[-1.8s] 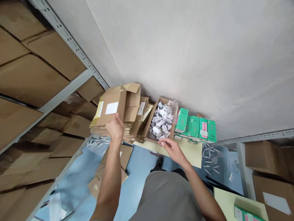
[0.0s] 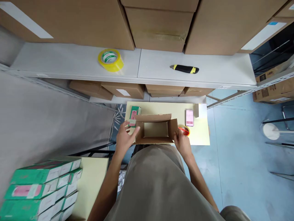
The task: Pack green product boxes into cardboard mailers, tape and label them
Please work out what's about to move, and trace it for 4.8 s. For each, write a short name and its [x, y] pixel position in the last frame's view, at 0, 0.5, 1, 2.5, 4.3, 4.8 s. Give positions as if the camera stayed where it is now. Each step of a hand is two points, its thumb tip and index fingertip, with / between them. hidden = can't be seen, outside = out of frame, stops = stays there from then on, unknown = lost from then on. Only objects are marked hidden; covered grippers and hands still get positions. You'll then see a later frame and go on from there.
brown cardboard mailer box: [156, 130] [154, 129] [154, 130] [151, 130] [157, 122] [157, 119]
orange and blue tape dispenser: [185, 131] [185, 131] [178, 130] [151, 64] stops
left hand: [138, 126]/[130, 121] [147, 139]/[143, 129] [141, 132]/[144, 128] [136, 133]/[129, 122] [146, 118]/[146, 117] [140, 96]/[133, 90]
right hand: [175, 133]/[174, 133] [166, 140]/[164, 132] [178, 128]/[176, 126] [164, 120]/[166, 107] unknown

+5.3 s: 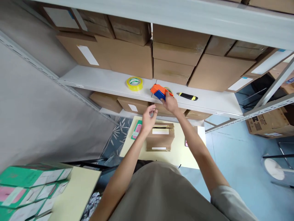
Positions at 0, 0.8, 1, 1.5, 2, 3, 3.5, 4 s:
orange and blue tape dispenser: [161, 92] [160, 140] [161, 143] [166, 138] [167, 124] [165, 124] [164, 130] [165, 131]
left hand: [157, 110]/[156, 106] [153, 135]/[154, 130] [156, 134]/[156, 135] [148, 131]/[147, 133] [143, 126]/[142, 128] [142, 126]/[140, 128] [144, 131]/[143, 135] [152, 129]/[152, 126]
right hand: [160, 97]/[163, 93] [161, 147]/[159, 142] [162, 151]/[161, 145] [166, 142]/[171, 144] [166, 126]/[172, 128] [164, 125]/[172, 128] [162, 132]/[169, 135] [163, 135]/[167, 135]

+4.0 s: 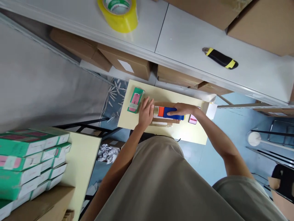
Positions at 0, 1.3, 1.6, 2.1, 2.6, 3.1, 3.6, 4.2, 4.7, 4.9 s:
brown cardboard mailer box: [164, 114] [165, 116] [164, 119] [160, 119] [162, 113] [156, 119] [156, 117] [156, 114] [158, 119] [144, 130]
orange and blue tape dispenser: [170, 113] [186, 124] [184, 127] stops
left hand: [153, 106]/[153, 100] [158, 109]/[156, 101] [156, 112]/[155, 103] [151, 113]/[147, 109] [137, 121]/[141, 119] [136, 111]/[142, 111] [140, 121]/[140, 125] [148, 125]/[148, 118] [141, 130]/[133, 116] [122, 146]/[112, 135]
right hand: [167, 117]/[172, 115] [181, 125]/[184, 124] [180, 130]/[182, 129] [175, 117]/[172, 115] [176, 128]/[179, 120] [180, 116]/[171, 117] [172, 123]/[172, 120] [169, 117]/[173, 109] [179, 118]/[178, 118] [165, 124]/[165, 122]

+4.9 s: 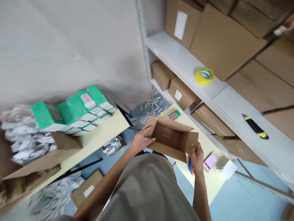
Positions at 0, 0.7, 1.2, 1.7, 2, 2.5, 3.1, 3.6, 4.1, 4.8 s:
brown cardboard mailer box: [171, 139] [92, 134] [99, 133] [97, 132] [94, 133] [95, 133] [96, 132] [94, 132] [102, 134] [174, 142]
small crumpled paper wad: hidden hidden hidden [65, 140] [99, 133] [100, 133] [98, 131] [98, 131] [110, 132] [174, 141]
crumpled white paper wad: hidden hidden hidden hidden hidden [64, 139] [92, 141] [94, 134] [104, 136] [165, 136]
left hand: [154, 138]/[153, 126] [77, 149]/[70, 143] [20, 161]/[31, 153] [60, 139]/[58, 134] [45, 149]/[43, 143] [45, 143]/[48, 134] [32, 156]/[38, 150] [63, 143]/[57, 131] [83, 137]/[91, 131] [159, 129]/[166, 126]
right hand: [193, 143]/[191, 144] [110, 122]/[115, 122] [108, 122]/[113, 121] [106, 121]/[110, 121] [106, 120]/[109, 120] [106, 120]/[109, 120] [107, 120]/[110, 120] [106, 120]/[109, 119] [125, 131]/[128, 131] [192, 156]/[190, 154]

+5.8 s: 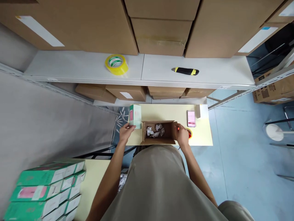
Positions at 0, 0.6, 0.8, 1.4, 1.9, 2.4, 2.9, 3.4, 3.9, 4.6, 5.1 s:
orange and blue tape dispenser: [189, 133] [189, 133] [189, 133] [189, 133] [189, 133] [182, 131] [181, 126] [159, 129] stops
green product box with pink picture: [135, 116] [157, 130] [158, 132] [156, 131] hidden hidden hidden hidden hidden hidden hidden
left hand: [136, 125]/[132, 122] [144, 136]/[150, 127] [146, 134]/[151, 129] [148, 144]/[145, 130] [146, 133]/[148, 127] [144, 133]/[147, 131] [144, 136]/[148, 130] [144, 130]/[149, 131] [148, 130]/[149, 130] [137, 128]/[138, 129] [147, 125]/[150, 120]
right hand: [176, 125]/[175, 127] [178, 126]/[177, 128] [177, 125]/[176, 127] [164, 143]/[164, 131] [169, 130]/[169, 123] [179, 132]/[181, 131] [176, 131]/[179, 132] [157, 135]/[163, 134] stops

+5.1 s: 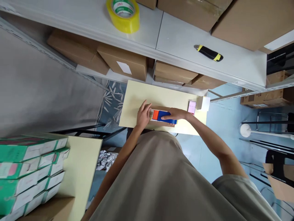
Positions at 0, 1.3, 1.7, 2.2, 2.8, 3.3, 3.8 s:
brown cardboard mailer box: [161, 117] [162, 117] [160, 115] [153, 103] [151, 107] stops
orange and blue tape dispenser: [164, 116] [180, 120] [182, 122] [182, 122] [180, 121] [173, 146] [177, 145]
left hand: [150, 108]/[152, 104] [150, 109]/[150, 103] [156, 115]/[146, 113] [139, 116]/[137, 114] [144, 136]/[142, 133] [165, 141]/[162, 134] [170, 140]/[167, 137]
right hand: [160, 121]/[168, 120] [176, 122]/[178, 123] [167, 116]/[172, 119] [167, 116]/[167, 110] [176, 122]/[177, 121] [174, 148]/[174, 144] [177, 145]/[178, 142]

